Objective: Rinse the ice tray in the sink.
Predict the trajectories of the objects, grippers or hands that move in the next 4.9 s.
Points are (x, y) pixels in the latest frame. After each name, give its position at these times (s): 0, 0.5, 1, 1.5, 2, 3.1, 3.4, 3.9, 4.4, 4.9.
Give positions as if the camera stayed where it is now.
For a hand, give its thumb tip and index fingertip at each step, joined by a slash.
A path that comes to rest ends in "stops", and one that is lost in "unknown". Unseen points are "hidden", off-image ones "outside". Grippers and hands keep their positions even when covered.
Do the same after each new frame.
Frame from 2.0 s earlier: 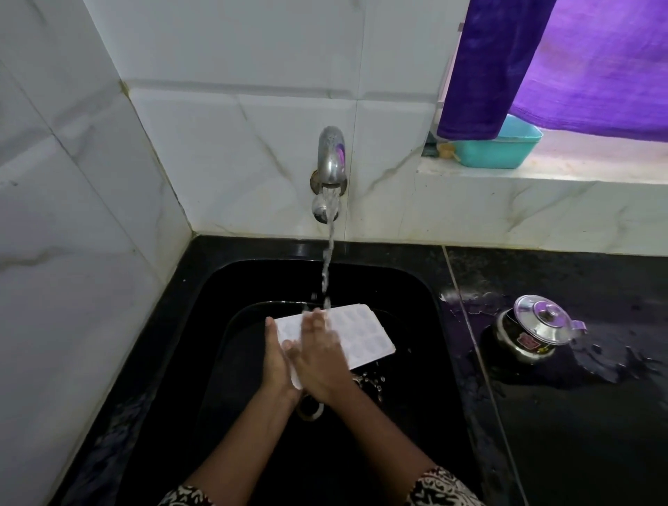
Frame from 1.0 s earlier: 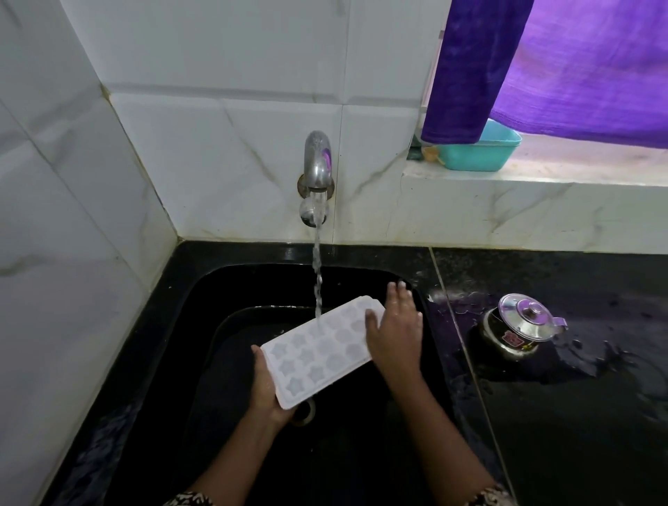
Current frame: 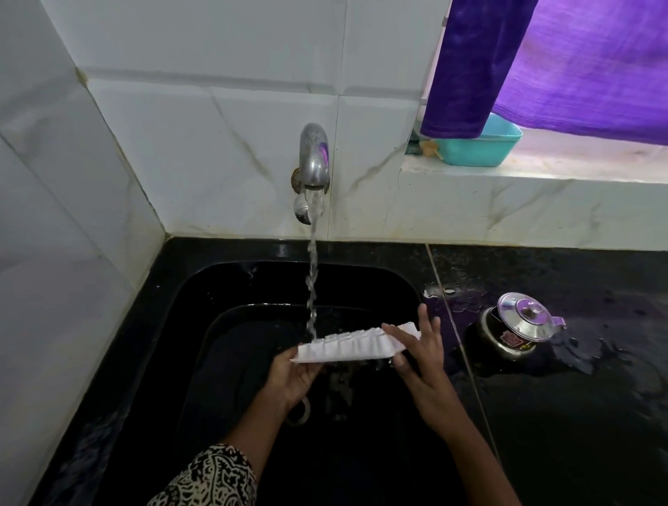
white ice tray: (355, 345) (313, 343) (277, 354) (350, 342) (247, 325) (280, 344) (288, 340) (296, 355) (284, 299) (296, 351)
left hand: (305, 350)/(323, 346) (253, 336)/(255, 316) (212, 386)/(221, 358) (294, 333)/(301, 337) (191, 338)/(170, 309) (229, 370)/(216, 341) (253, 374)/(220, 325) (219, 384)/(230, 354) (201, 318)/(157, 273) (198, 374)/(134, 323)
right hand: (393, 358)/(385, 325) (366, 363)/(366, 335) (331, 338)/(323, 320) (404, 338)/(396, 324) (325, 347)/(311, 332) (327, 270)/(328, 288) (368, 311)/(336, 318) (373, 340)/(365, 317) (359, 304)/(387, 267) (376, 371)/(421, 329)

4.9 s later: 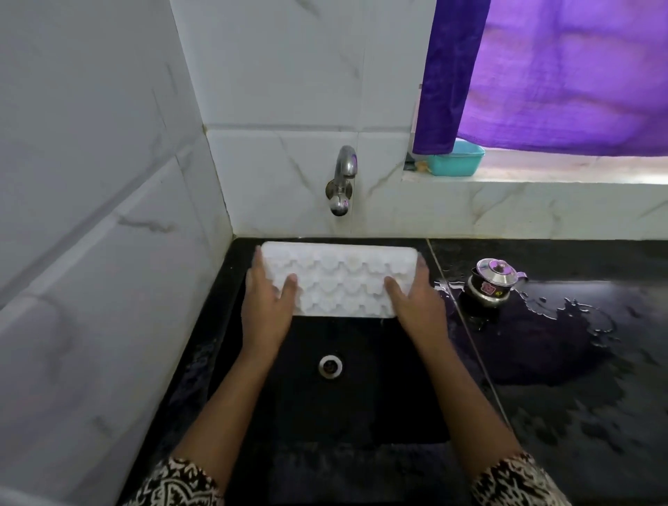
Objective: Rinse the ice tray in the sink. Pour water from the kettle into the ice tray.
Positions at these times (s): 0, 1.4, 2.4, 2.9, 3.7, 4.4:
white ice tray: (339, 280) (532, 327) (549, 354) stops
small steel kettle: (492, 283) (492, 283) (492, 283) (495, 281) (517, 282) (558, 312)
left hand: (290, 274)/(256, 246) (494, 345)/(478, 328) (554, 382)/(490, 334) (563, 380)/(480, 334) (554, 379)/(482, 333) (554, 379)/(484, 334)
right hand: (390, 277)/(416, 257) (596, 336)/(603, 316) (558, 287)/(549, 275) (519, 269)/(524, 282) (536, 266)/(562, 274) (572, 294)/(603, 300)

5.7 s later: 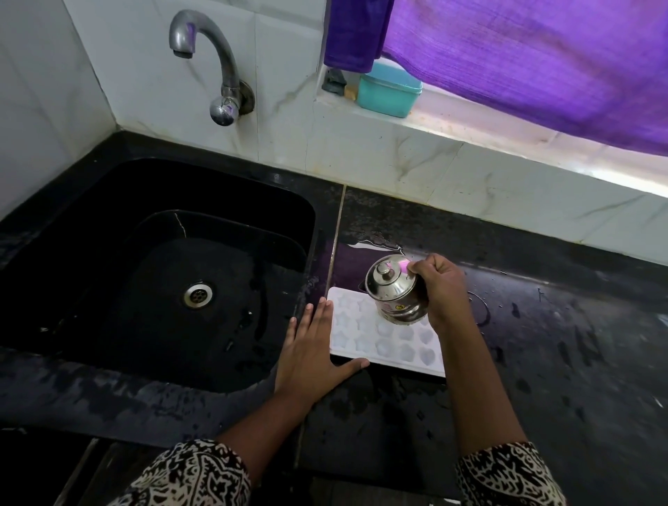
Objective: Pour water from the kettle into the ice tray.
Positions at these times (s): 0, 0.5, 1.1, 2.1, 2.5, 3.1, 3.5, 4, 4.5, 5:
small steel kettle: (398, 289) (395, 287) (393, 287) (393, 283) (393, 282) (394, 279) (396, 279) (401, 280) (418, 284) (430, 288)
right hand: (407, 266)/(426, 273) (404, 262)/(417, 268) (398, 262)/(415, 269) (397, 255)/(410, 262) (395, 254)/(404, 262) (398, 250)/(410, 259) (402, 249)/(416, 258) (415, 254)/(431, 262) (432, 257)/(444, 265) (440, 260)/(452, 267)

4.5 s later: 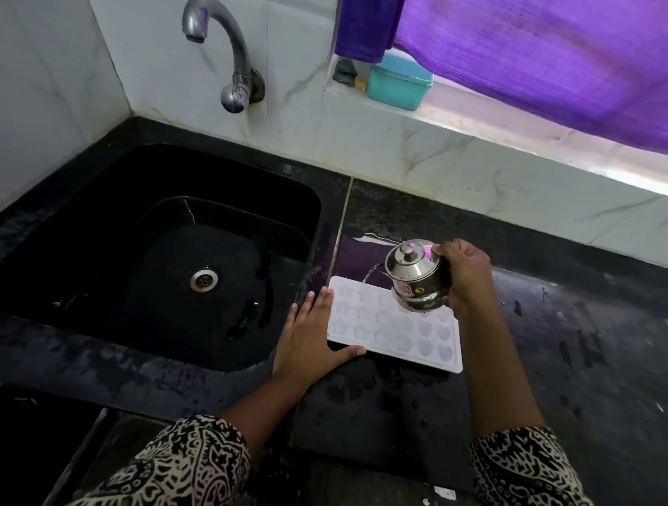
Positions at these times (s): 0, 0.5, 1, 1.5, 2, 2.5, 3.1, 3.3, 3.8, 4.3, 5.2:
small steel kettle: (417, 274) (428, 279) (425, 282) (426, 277) (445, 283) (448, 289) (445, 288) (444, 287) (440, 288) (437, 286) (429, 283)
right hand: (433, 249)/(445, 257) (442, 252)/(453, 260) (438, 256)/(450, 264) (444, 252)/(451, 257) (467, 259)/(473, 265) (463, 261)/(473, 271) (455, 258)/(465, 267) (452, 256)/(464, 267) (446, 257)/(459, 266) (438, 255)/(448, 265) (431, 253)/(440, 262)

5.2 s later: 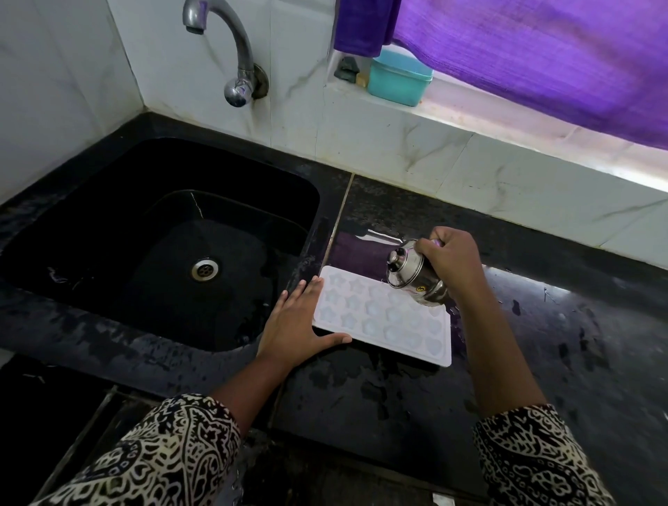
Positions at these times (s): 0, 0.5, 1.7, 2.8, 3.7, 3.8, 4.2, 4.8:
small steel kettle: (417, 272) (416, 270) (445, 285) (454, 288) (455, 285) (456, 285) (462, 285) (479, 300)
right hand: (420, 242)/(428, 252) (419, 241)/(425, 249) (464, 262)/(474, 269) (469, 261)/(483, 270) (472, 258)/(483, 268) (473, 258)/(484, 268) (485, 262)/(490, 266) (496, 274)/(511, 285)

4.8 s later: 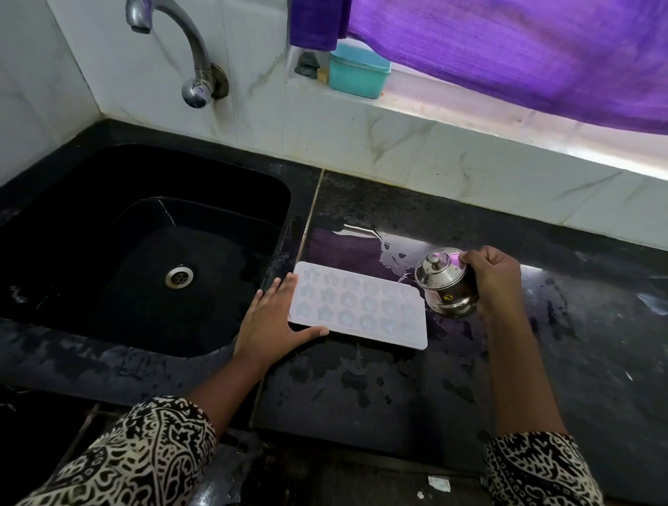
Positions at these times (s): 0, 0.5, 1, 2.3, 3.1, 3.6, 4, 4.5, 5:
small steel kettle: (447, 282) (447, 280) (449, 276) (463, 288) (463, 288) (467, 285) stops
right hand: (461, 254)/(474, 264) (462, 251)/(474, 261) (464, 248)/(477, 258) (478, 260)/(489, 270) (478, 262)/(490, 270) (484, 258)/(496, 268) (494, 255)/(506, 262) (487, 259)/(497, 266) (497, 259)/(506, 260)

